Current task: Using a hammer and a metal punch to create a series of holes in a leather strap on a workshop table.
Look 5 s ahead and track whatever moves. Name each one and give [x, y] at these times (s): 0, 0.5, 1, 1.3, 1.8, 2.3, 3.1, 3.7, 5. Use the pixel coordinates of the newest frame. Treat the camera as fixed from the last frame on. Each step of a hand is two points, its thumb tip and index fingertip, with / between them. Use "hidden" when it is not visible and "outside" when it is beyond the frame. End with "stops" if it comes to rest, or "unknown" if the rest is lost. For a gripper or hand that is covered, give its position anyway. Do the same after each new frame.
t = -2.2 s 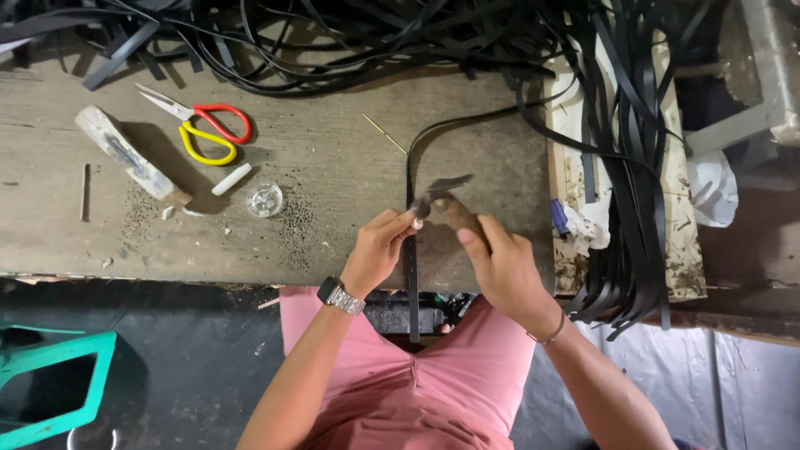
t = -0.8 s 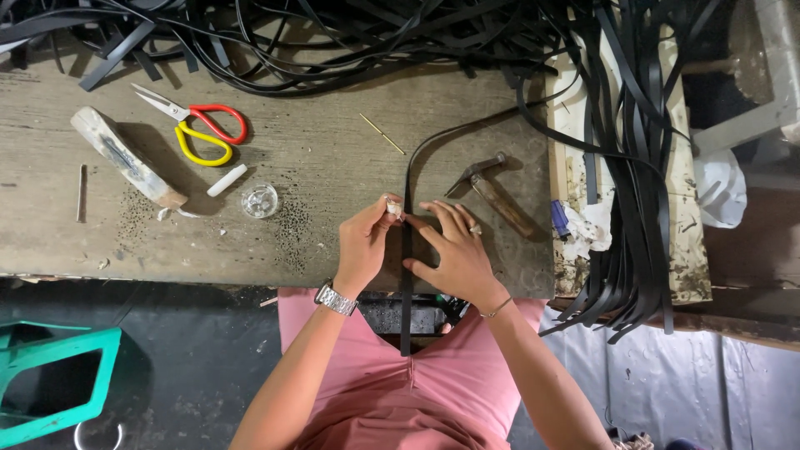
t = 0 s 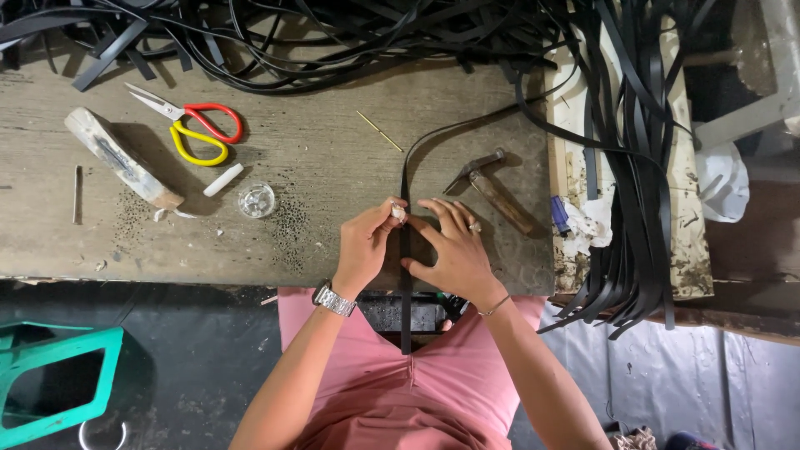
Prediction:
wooden-handled hammer: [491, 191] [491, 194] [447, 223] [452, 218] [484, 192] [486, 190] [486, 190] [492, 192] [481, 188]
metal punch with white wrapped end: [400, 214] [409, 222] [409, 223] [409, 223] [406, 221] [377, 207] [397, 215] [407, 220] [405, 221]
left hand: [397, 214]/[404, 202] [401, 224]/[415, 211] [399, 227]/[414, 216] [400, 226]/[414, 219] [400, 225]/[412, 213] [366, 204]/[379, 195] [395, 214]/[405, 205] [397, 223]/[411, 211] [399, 223]/[410, 211]
right hand: [405, 262]/[406, 221] [497, 213]/[510, 197] [455, 242]/[476, 257] [453, 246]/[469, 249] [483, 212]/[491, 187] [398, 265]/[400, 220] [398, 268]/[407, 220] [492, 206]/[507, 192] [476, 210]/[486, 181]

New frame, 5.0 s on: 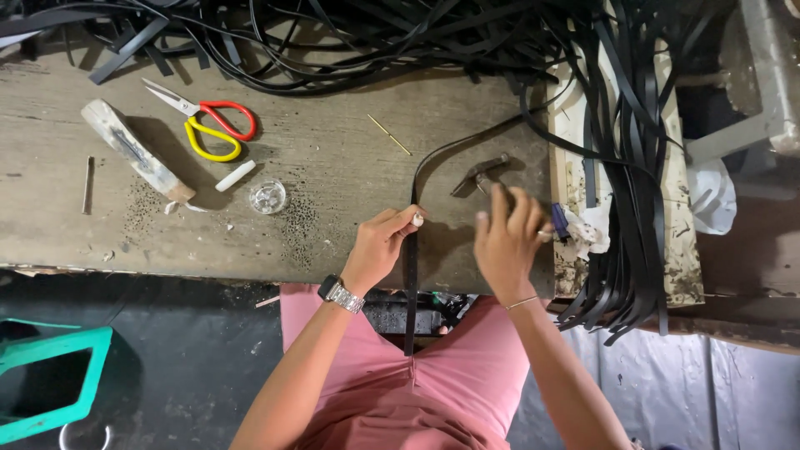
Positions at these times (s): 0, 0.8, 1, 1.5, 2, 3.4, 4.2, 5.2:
wooden-handled hammer: [491, 191] [497, 192] [497, 192] [497, 192] [498, 212] [496, 198] [496, 198] [477, 228]
metal punch with white wrapped end: [416, 221] [406, 213] [408, 214] [413, 219] [417, 223] [384, 202] [405, 211] [417, 221]
left hand: [411, 223]/[422, 212] [405, 214]/[411, 200] [404, 215]/[413, 202] [406, 221]/[417, 211] [407, 226]/[424, 215] [374, 197]/[388, 188] [401, 211]/[410, 200] [407, 224]/[424, 209]
right hand: [483, 213]/[494, 186] [406, 265]/[415, 218] [406, 265]/[416, 219] [427, 243]/[435, 208] [491, 231]/[505, 242] [406, 253]/[409, 209] [405, 260]/[413, 216] [473, 245]/[484, 241]

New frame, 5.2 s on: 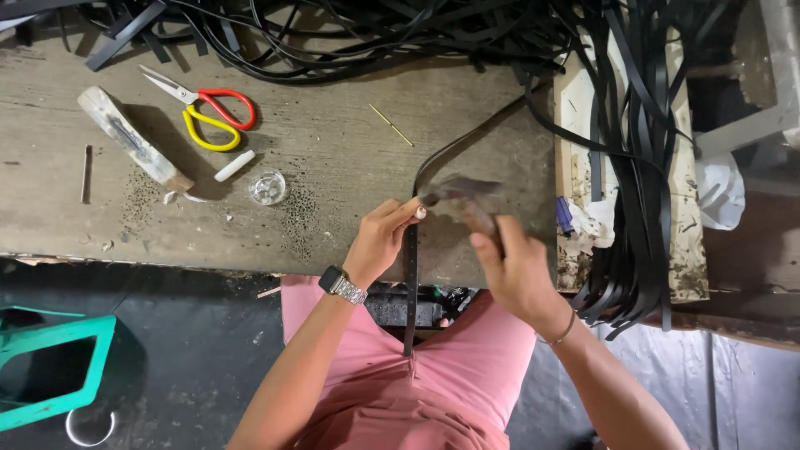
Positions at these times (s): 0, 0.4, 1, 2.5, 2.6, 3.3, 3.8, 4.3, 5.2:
wooden-handled hammer: [480, 221] [460, 220] [497, 191] stops
metal punch with white wrapped end: [419, 214] [419, 213] [417, 209] [397, 259] [407, 262] [461, 287] [465, 287] [469, 285] [479, 284]
long black leather strap: [418, 176] [418, 176] [418, 176] [387, 167] [392, 164] [387, 150] stops
left hand: [409, 216]/[426, 201] [410, 216]/[426, 206] [410, 213]/[424, 200] [400, 256]/[402, 242] [412, 265]/[410, 251] [406, 248]/[412, 236] stops
right hand: [475, 239]/[486, 234] [458, 242]/[475, 233] [454, 223]/[463, 194] [435, 304]/[420, 300] [449, 282]/[444, 270] [481, 304]/[482, 298] [481, 308]/[477, 312] [484, 306]/[478, 309] [487, 307]/[487, 307]

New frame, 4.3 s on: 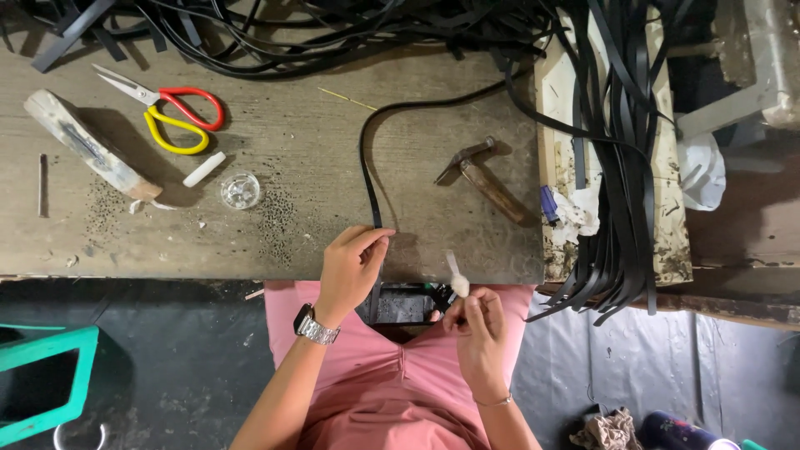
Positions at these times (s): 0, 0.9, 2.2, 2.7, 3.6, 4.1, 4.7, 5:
metal punch with white wrapped end: [458, 279] [467, 278] [445, 291] [432, 282] [353, 218] [351, 225] [368, 233] [383, 236]
long black leather strap: [364, 139] [365, 141] [368, 143] [401, 155] [403, 163] stops
thin brass rod: [348, 99] [348, 99] [348, 99] [348, 99] [348, 99] [315, 81] [411, 196] [417, 205]
left hand: [384, 239]/[393, 234] [388, 241]/[395, 235] [384, 242]/[394, 230] [398, 281]/[401, 255] [353, 218]/[360, 218] [356, 223]/[360, 220] [369, 230]/[373, 236] [381, 232]/[380, 241]
right hand: [473, 300]/[468, 302] [477, 301]/[476, 301] [469, 309]/[464, 310] [451, 303]/[449, 304] [396, 186]/[397, 184] [361, 103]/[365, 102] [443, 222]/[437, 221] [432, 234]/[420, 232]

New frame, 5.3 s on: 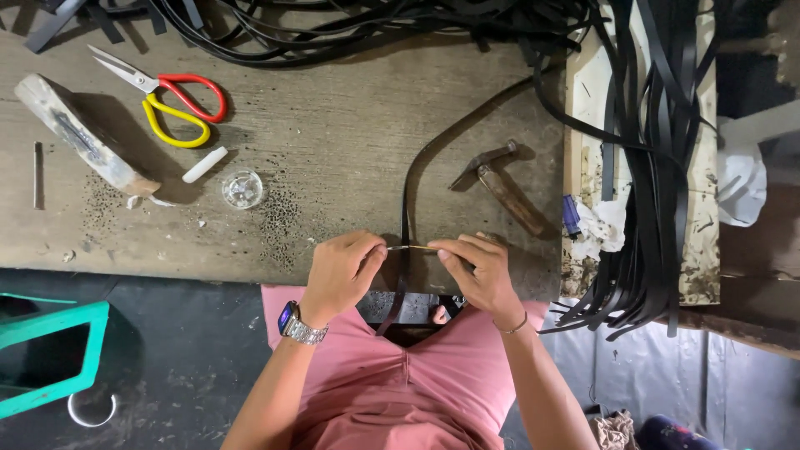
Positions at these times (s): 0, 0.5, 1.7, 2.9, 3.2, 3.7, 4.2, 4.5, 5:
metal punch with white wrapped end: [388, 249] [388, 249] [390, 253] [415, 282] [461, 317] [463, 317] [460, 305] [463, 305] [455, 313]
thin brass rod: [430, 249] [429, 250] [423, 253] [474, 241] stops
left hand: [383, 247]/[383, 255] [382, 247]/[382, 255] [388, 250]/[383, 259] [414, 281]/[428, 286] [458, 325]/[470, 328] [451, 321]/[468, 322] [448, 320]/[463, 322] [449, 321]/[464, 315] [453, 321]/[461, 302]
right hand: [442, 249]/[427, 248] [440, 250]/[426, 248] [437, 253]/[427, 253] [462, 293]/[462, 284] [444, 356]/[435, 352] [461, 341]/[459, 345] [459, 330]/[454, 334] [464, 329]/[453, 333] [458, 338]/[447, 359]

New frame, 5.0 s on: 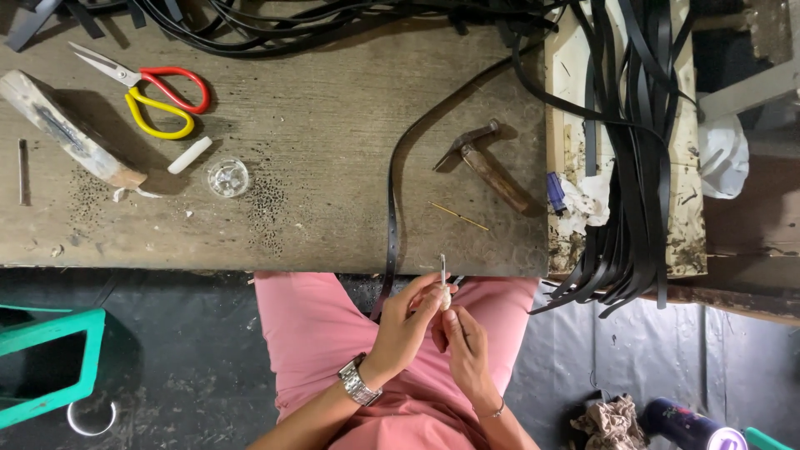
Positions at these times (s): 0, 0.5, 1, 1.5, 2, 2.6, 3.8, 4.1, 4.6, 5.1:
metal punch with white wrapped end: [444, 288] [392, 252] [351, 210] [355, 217] [360, 208] [362, 212] stops
thin brass rod: [459, 216] [459, 216] [458, 227] [472, 274] [407, 217] [392, 213] stops
left hand: [440, 292]/[449, 276] [396, 264]/[404, 257] [353, 214]/[358, 208] [358, 220]/[366, 214] [360, 214]/[363, 211] [366, 216]/[366, 212] stops
right hand: [448, 313]/[438, 334] [481, 224]/[483, 213] [465, 231]/[468, 231] [481, 278]/[479, 276] [414, 223]/[407, 218] [395, 215]/[387, 210] [398, 217]/[390, 212] stops

